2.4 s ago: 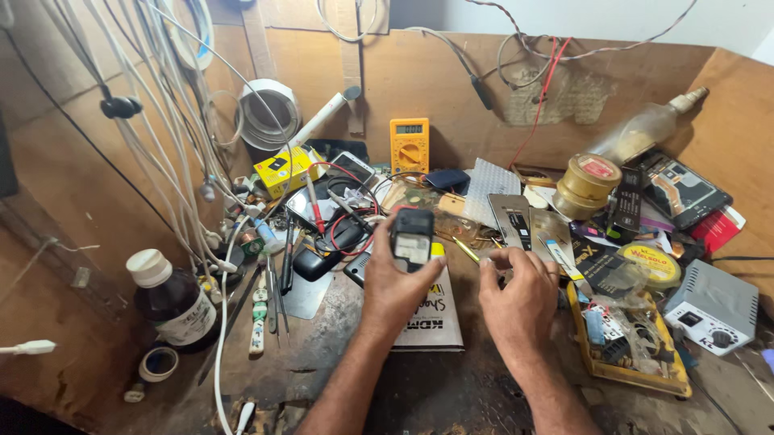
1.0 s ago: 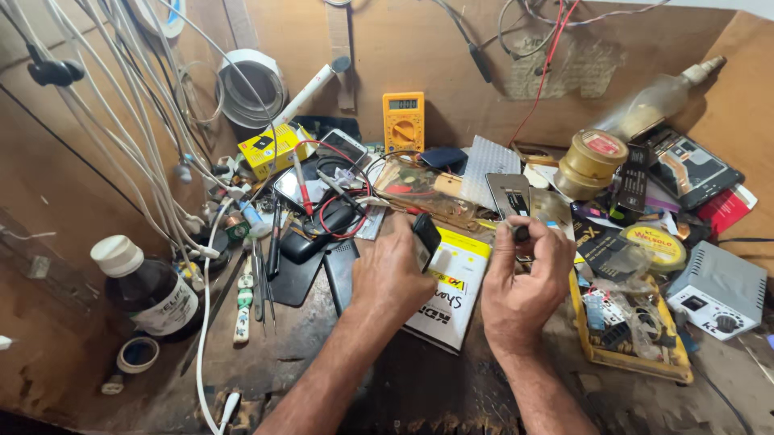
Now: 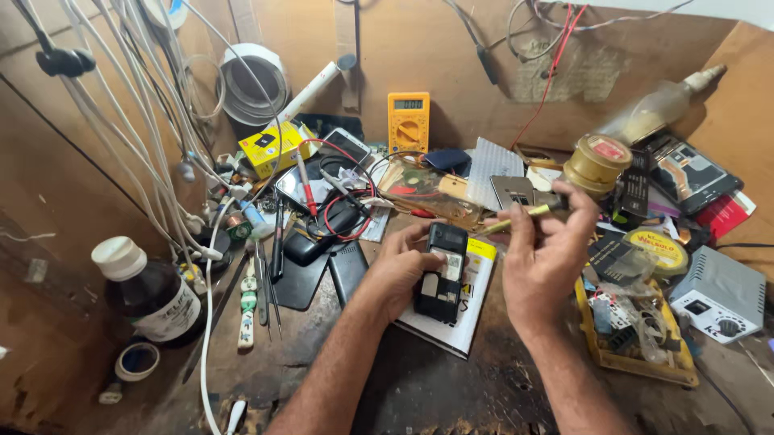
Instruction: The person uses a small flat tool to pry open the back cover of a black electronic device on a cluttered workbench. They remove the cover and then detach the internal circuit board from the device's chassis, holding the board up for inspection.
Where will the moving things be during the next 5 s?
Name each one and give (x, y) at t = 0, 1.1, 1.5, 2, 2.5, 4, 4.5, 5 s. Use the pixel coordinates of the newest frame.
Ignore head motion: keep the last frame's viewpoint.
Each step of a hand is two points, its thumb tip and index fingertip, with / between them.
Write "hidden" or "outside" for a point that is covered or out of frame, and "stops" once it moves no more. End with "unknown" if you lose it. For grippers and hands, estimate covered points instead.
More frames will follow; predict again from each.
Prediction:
small yellow screwdriver with black cap: (522, 215) (447, 198) (454, 198) (453, 199) (453, 201) (459, 199) stops
right hand: (516, 207)/(552, 184) (432, 199)/(458, 157) (445, 201)/(468, 156) (444, 200)/(463, 158) (437, 204)/(463, 160) (453, 190)/(475, 155) (465, 192)/(480, 154) (455, 188)/(483, 150)

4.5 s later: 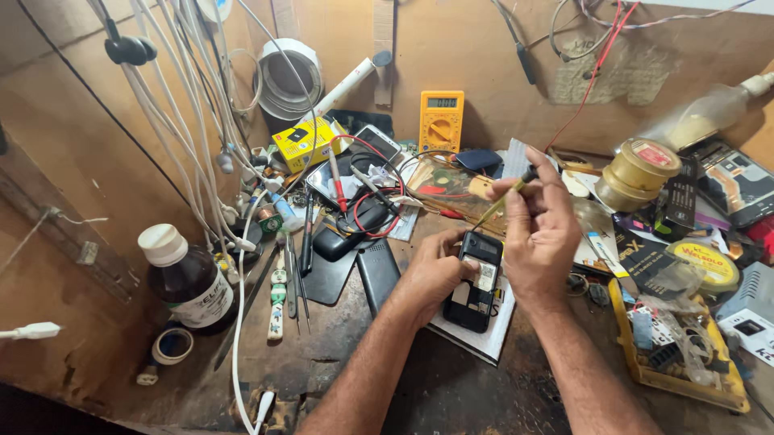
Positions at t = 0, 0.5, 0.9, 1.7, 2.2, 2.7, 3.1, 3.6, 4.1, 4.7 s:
black mobile phone with open back: (474, 282) (473, 282) (473, 282) (432, 232) (440, 234) (444, 241) (447, 247) (455, 279) stops
small yellow screwdriver with black cap: (502, 199) (504, 201) (507, 199) (549, 204) (546, 206) (541, 208) (540, 206) (534, 201) (512, 205) (491, 204)
left hand: (476, 269)/(478, 236) (479, 267)/(481, 236) (478, 267)/(484, 237) (431, 231)/(440, 213) (430, 236)/(442, 230) (431, 241)/(436, 231) (449, 242)/(445, 203) (461, 245)/(465, 231) stops
right hand: (509, 195)/(527, 156) (497, 190)/(530, 152) (502, 198)/(543, 150) (544, 203)/(589, 165) (541, 202)/(577, 165) (538, 203)/(573, 166) (535, 204)/(576, 166) (523, 198)/(566, 165) (503, 203)/(540, 167) (471, 209)/(502, 162)

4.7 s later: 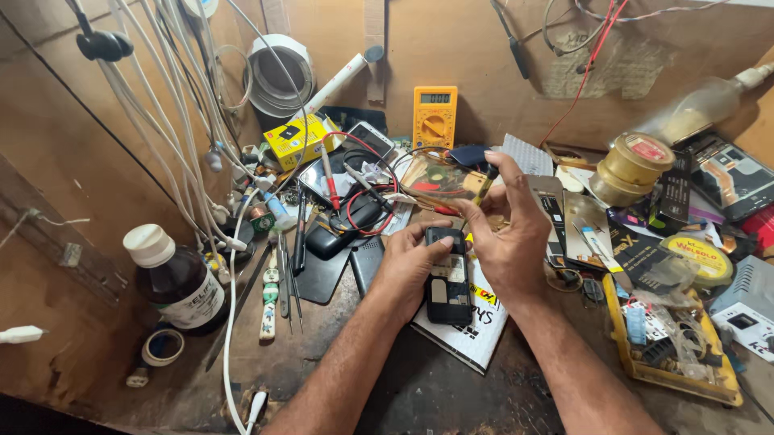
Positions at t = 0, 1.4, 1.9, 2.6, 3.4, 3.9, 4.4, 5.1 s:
black mobile phone with open back: (447, 277) (449, 255) (450, 252) (452, 249) (452, 246) (451, 251) (452, 251) (460, 259)
small yellow screwdriver with black cap: (480, 197) (488, 181) (487, 181) (483, 191) (474, 199) (479, 192) (489, 182) (494, 197)
left hand: (453, 241)/(453, 226) (454, 221)/(459, 215) (456, 221)/(463, 212) (456, 219)/(463, 214) (453, 216)/(459, 213) (455, 217)/(461, 213) (457, 219)/(463, 212) (463, 225)/(470, 224)
right hand: (461, 202)/(490, 154) (481, 172)/(503, 139) (484, 176)/(497, 143) (485, 177)/(488, 173) (497, 177)/(512, 204) (474, 174)/(481, 177) (478, 176)/(499, 146) (482, 179)/(507, 154)

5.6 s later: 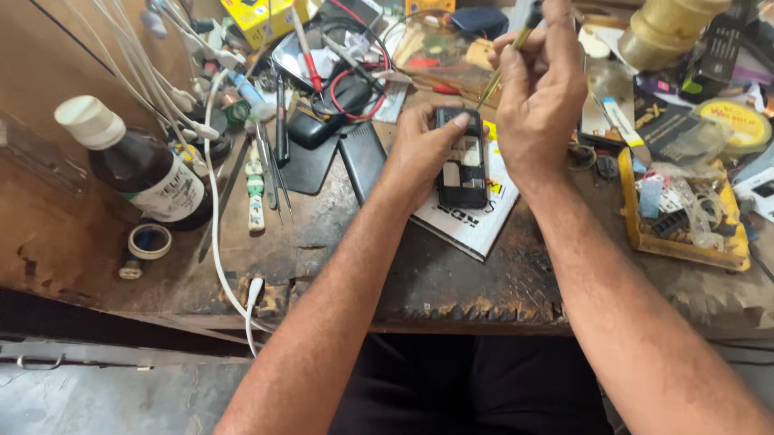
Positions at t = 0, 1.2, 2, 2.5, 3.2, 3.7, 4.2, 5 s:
black mobile phone with open back: (461, 158) (459, 165) (432, 83) (440, 100) (417, 104) (409, 115) (422, 111) (427, 113)
small yellow screwdriver with black cap: (510, 54) (508, 55) (545, 85) (541, 89) (516, 127) (603, 97) (700, 64) (515, 74)
flat white and yellow box with handwriting: (469, 193) (469, 193) (469, 193) (469, 193) (475, 210) (528, 133) (599, 17) (609, 22)
left hand: (467, 119)/(469, 117) (464, 127)/(464, 119) (446, 88)/(434, 70) (430, 95)/(427, 94) (432, 61)/(435, 72) (374, 73)/(427, 80) (421, 113)/(423, 69) (426, 133)/(432, 74)
right hand: (504, 52)/outside (500, 56)/outside (543, 83)/(578, 34) (537, 89)/(568, 38) (474, 186)/(515, 122) (575, 82)/(582, 88) (680, 26)/(677, 39) (512, 59)/(508, 79)

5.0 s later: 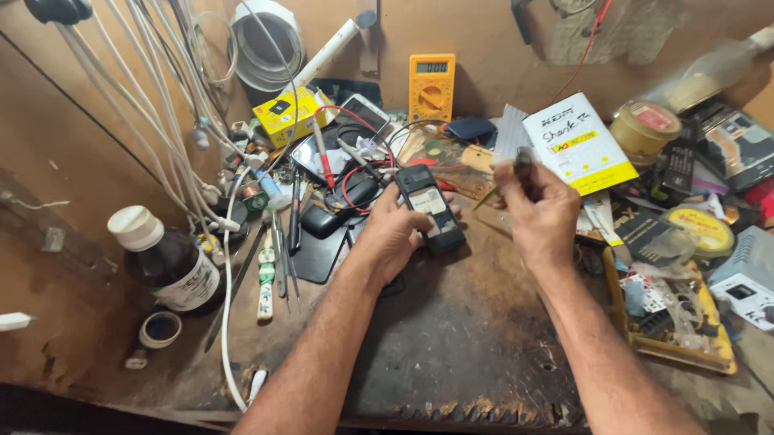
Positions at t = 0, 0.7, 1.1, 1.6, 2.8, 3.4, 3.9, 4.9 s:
small yellow screwdriver with black cap: (504, 180) (489, 183) (471, 191) (472, 190) (442, 200) (438, 197) (450, 193) (457, 188)
left hand: (427, 227)/(433, 176) (435, 233)/(437, 178) (434, 231)/(436, 181) (438, 239)/(444, 182) (443, 233)/(442, 178) (444, 225)/(445, 177) (439, 237)/(451, 181) (442, 232)/(454, 174)
right hand: (501, 169)/(498, 183) (475, 188)/(508, 146) (458, 191)/(481, 149) (464, 191)/(495, 148) (426, 216)/(451, 168) (427, 210)/(452, 161) (439, 188)/(456, 149) (447, 180)/(462, 145)

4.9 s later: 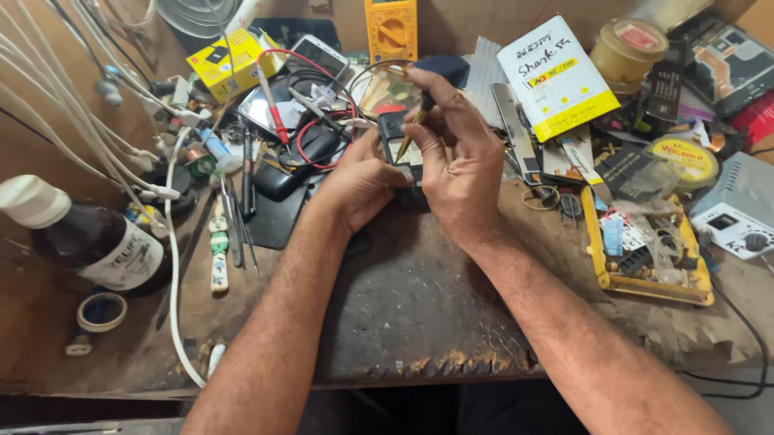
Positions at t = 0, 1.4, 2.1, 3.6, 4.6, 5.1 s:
black mobile phone with open back: (403, 156) (407, 157) (410, 159) (408, 159) (376, 131) (415, 106)
small yellow screwdriver with black cap: (414, 128) (414, 128) (415, 126) (413, 126) (495, 105) (492, 108)
left hand: (407, 182)/(417, 117) (409, 180)/(416, 116) (409, 184)/(415, 115) (410, 182)/(416, 112) (348, 102)/(359, 75) (436, 130)/(408, 75)
right hand: (402, 120)/(414, 75) (405, 119)/(414, 76) (405, 121)/(420, 65) (401, 123)/(419, 73) (502, 102)/(537, 51) (498, 104)/(532, 55)

